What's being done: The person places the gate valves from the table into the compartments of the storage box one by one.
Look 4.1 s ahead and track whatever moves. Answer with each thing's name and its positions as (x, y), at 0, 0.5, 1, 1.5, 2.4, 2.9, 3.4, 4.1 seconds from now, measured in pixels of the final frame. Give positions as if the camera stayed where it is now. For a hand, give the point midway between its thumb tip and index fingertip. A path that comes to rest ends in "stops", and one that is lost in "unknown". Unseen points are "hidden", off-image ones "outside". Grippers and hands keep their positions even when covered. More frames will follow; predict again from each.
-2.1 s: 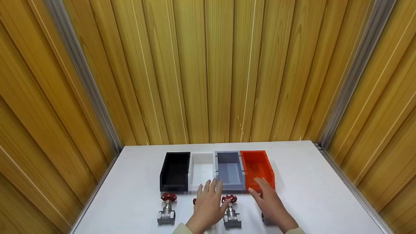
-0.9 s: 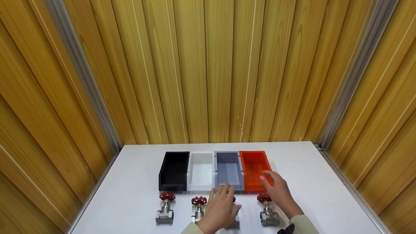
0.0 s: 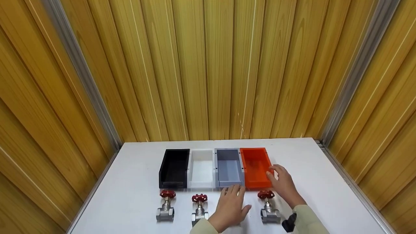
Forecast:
left hand: (252, 198) (256, 201) (259, 203) (263, 204) (270, 208) (270, 212) (269, 206) (268, 205)

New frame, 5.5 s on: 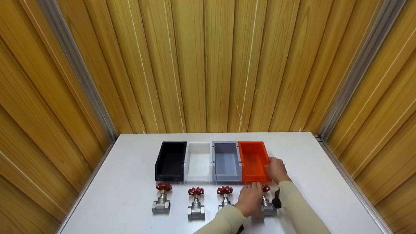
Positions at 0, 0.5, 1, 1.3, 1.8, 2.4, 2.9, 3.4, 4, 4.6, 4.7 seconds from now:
metal gate valve with red handwheel: (266, 201) (265, 199) (263, 198) (263, 196) (260, 191) (259, 183) (257, 178) (256, 172) (257, 169) stops
left hand: (265, 204) (262, 200) (263, 201) (261, 196) (260, 192) (260, 186) (260, 181) (257, 174) (258, 171) stops

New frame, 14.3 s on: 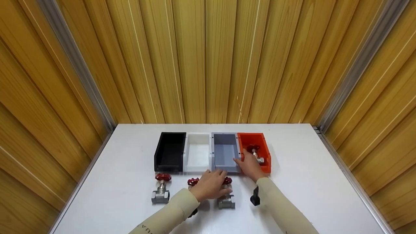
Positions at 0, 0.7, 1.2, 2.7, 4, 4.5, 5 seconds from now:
metal gate valve with red handwheel: (226, 195) (226, 195) (227, 194) (226, 187) (227, 174) (229, 169) (229, 165)
left hand: (232, 185) (229, 195) (228, 194) (227, 189) (228, 176) (230, 172) (230, 167)

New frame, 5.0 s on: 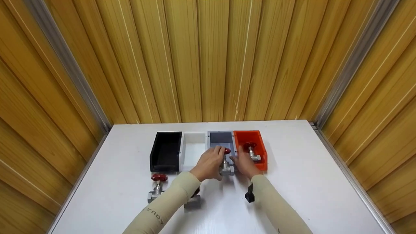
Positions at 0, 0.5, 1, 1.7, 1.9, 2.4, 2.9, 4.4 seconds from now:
metal gate valve with red handwheel: (226, 163) (225, 158) (224, 154) (222, 151) (221, 151) (222, 151) (222, 152) (225, 154)
left hand: (227, 166) (225, 160) (224, 156) (223, 153) stops

